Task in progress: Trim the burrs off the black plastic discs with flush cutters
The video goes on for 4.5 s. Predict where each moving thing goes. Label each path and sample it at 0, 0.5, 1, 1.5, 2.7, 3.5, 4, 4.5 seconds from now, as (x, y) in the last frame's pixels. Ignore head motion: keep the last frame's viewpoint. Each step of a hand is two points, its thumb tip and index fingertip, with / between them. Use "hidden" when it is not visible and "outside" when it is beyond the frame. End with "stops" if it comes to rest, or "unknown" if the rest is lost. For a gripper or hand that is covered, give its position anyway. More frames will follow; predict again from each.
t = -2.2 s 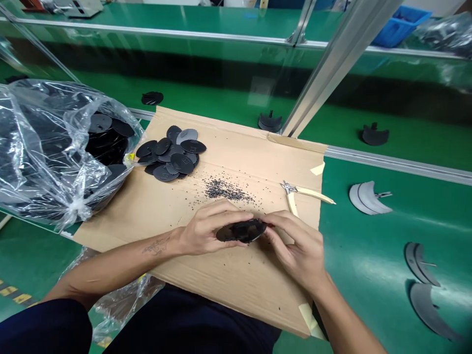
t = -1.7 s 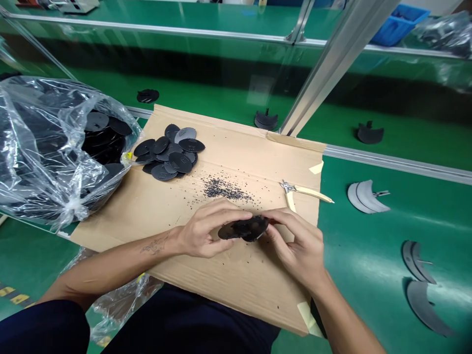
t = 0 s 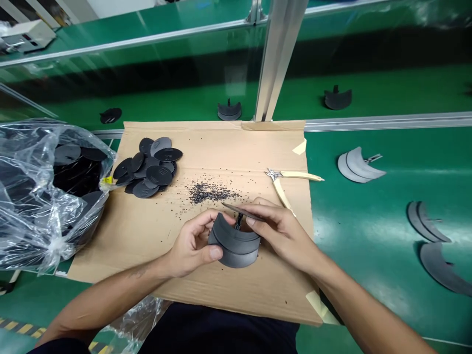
curved black plastic part with attached disc: (236, 236) (238, 233) (232, 223) (230, 225) (228, 227) (226, 238) (224, 240) (223, 244)
left hand: (224, 253)/(232, 222) (230, 252)/(232, 223) (229, 235)/(229, 213) (230, 229)/(231, 222) (228, 233)/(233, 215) (223, 235)/(231, 215) (226, 241)/(228, 211) (225, 237)/(235, 222)
right hand: (246, 216)/(227, 207) (248, 214)/(229, 206) (241, 219)/(237, 205) (237, 225)/(240, 217) (241, 230)/(237, 221) (244, 234)/(236, 229) (244, 233)/(234, 229) (244, 233)/(231, 231)

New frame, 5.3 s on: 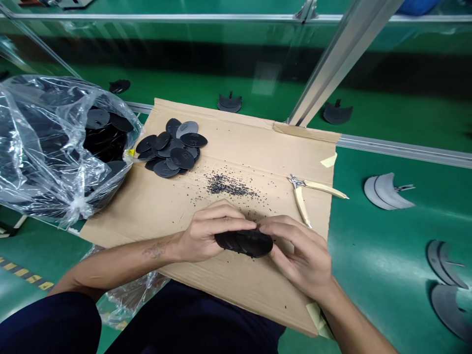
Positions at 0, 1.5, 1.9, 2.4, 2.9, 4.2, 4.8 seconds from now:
curved black plastic part with attached disc: (244, 242) (244, 222) (246, 224) (273, 219) (289, 203) (300, 229) (321, 190)
curved black plastic part with stem: (230, 103) (230, 103) (230, 103) (230, 103) (230, 103) (229, 198) (230, 215)
left hand: (245, 232)/(263, 223) (248, 217)/(251, 218) (245, 216)/(254, 222) (237, 173)/(241, 189) (224, 90)/(219, 86) (231, 183)/(226, 177) (236, 201)/(232, 192)
right hand: (265, 236)/(258, 232) (263, 229)/(260, 192) (269, 221)/(257, 192) (297, 209)/(279, 183) (309, 198)/(298, 171) (307, 211)/(297, 178) (311, 181)/(321, 167)

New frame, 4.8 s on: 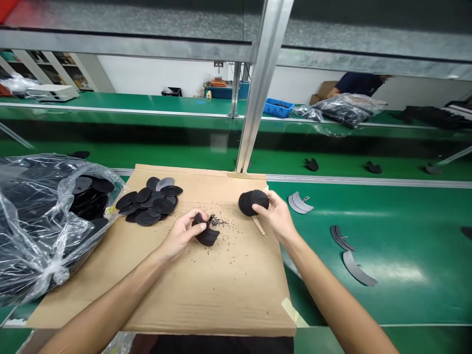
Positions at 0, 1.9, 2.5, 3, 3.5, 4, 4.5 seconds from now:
curved black plastic part with attached disc: (253, 204) (240, 182) stops
curved black plastic part with stem: (206, 232) (174, 211) (202, 227) (203, 236) stops
black plastic disc: (163, 206) (163, 206) (229, 219) (220, 238) (215, 232) (214, 236) (211, 240)
left hand: (208, 222)/(204, 219) (179, 200)/(186, 198) (206, 220)/(210, 216) (218, 241)/(219, 230) (215, 235)/(217, 224) (214, 237)/(216, 224) (215, 241)/(218, 226)

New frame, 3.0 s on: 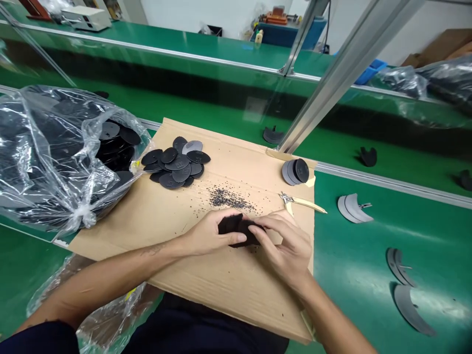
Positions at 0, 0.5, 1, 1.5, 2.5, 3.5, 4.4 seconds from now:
curved black plastic part with stem: (233, 228) (232, 222) (232, 222) (234, 226) (231, 233) (226, 253) (236, 222)
black plastic disc: (249, 231) (243, 222) (242, 225) (237, 229) (234, 237) (233, 255) (232, 221)
left hand: (248, 237)/(250, 222) (246, 229)/(250, 216) (245, 231)/(249, 216) (245, 236)/(252, 219) (246, 245)/(255, 229) (243, 247)/(239, 248) (242, 220)/(247, 213)
right hand: (251, 226)/(248, 222) (248, 224)/(251, 213) (249, 231)/(251, 232) (248, 231)/(249, 233) (246, 236)/(248, 242) (245, 247)/(241, 253) (266, 217)/(266, 216)

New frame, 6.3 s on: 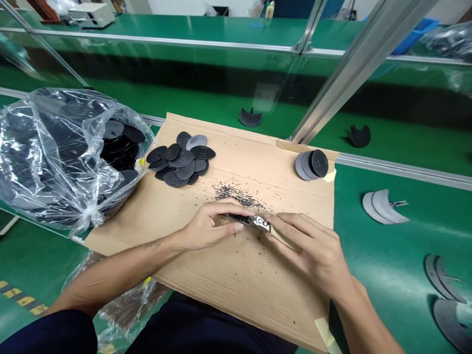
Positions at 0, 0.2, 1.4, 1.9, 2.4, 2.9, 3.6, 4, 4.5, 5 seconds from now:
flush cutters with cream handles: (271, 230) (274, 219) (288, 229) (262, 254) (268, 232) (267, 232) (271, 224) (273, 216) (300, 204) (301, 204)
curved black plastic part with stem: (239, 219) (236, 217) (269, 240) (250, 220) (250, 228) (250, 233) (250, 222) (244, 222) (251, 202) (217, 90)
black plastic disc: (237, 220) (235, 219) (267, 238) (248, 220) (248, 228) (249, 233) (244, 222) (243, 222) (241, 207) (215, 89)
left hand: (245, 225)/(256, 214) (243, 223)/(256, 209) (251, 234)/(247, 226) (243, 221)/(245, 207) (239, 223)/(242, 218) (241, 227)/(245, 223) (242, 223)/(244, 217) (244, 222)/(249, 216) (241, 199)/(242, 186) (215, 94)/(222, 92)
right hand: (272, 233)/(262, 216) (275, 224)/(268, 209) (285, 240)/(271, 219) (256, 254)/(255, 231) (265, 234)/(263, 216) (265, 231)/(263, 215) (271, 224)/(268, 210) (275, 217)/(276, 201) (296, 202)/(300, 197) (302, 206)/(302, 196)

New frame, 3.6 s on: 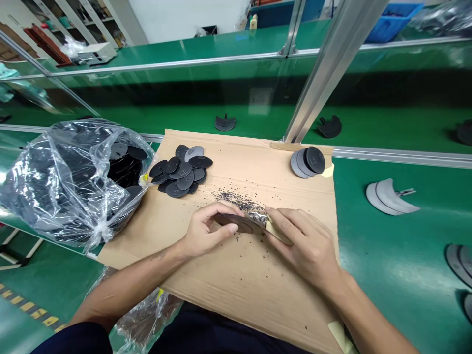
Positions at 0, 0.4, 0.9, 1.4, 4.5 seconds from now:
flush cutters with cream handles: (269, 225) (271, 217) (298, 202) (299, 203) (295, 206)
curved black plastic part with stem: (239, 223) (236, 224) (242, 205) (206, 103) (175, 123)
black plastic disc: (233, 223) (234, 224) (232, 211) (204, 103) (173, 123)
curved black plastic part with stem: (225, 123) (225, 123) (225, 123) (225, 123) (275, 196)
black plastic disc: (201, 161) (201, 161) (201, 161) (201, 161) (226, 168)
left hand: (238, 226)/(240, 220) (241, 225)/(246, 219) (236, 202)/(237, 190) (205, 108)/(211, 105) (223, 159)/(231, 153)
right hand: (269, 225)/(264, 211) (273, 218)/(272, 202) (293, 201)/(298, 195) (299, 204)/(299, 194) (277, 207)/(278, 204)

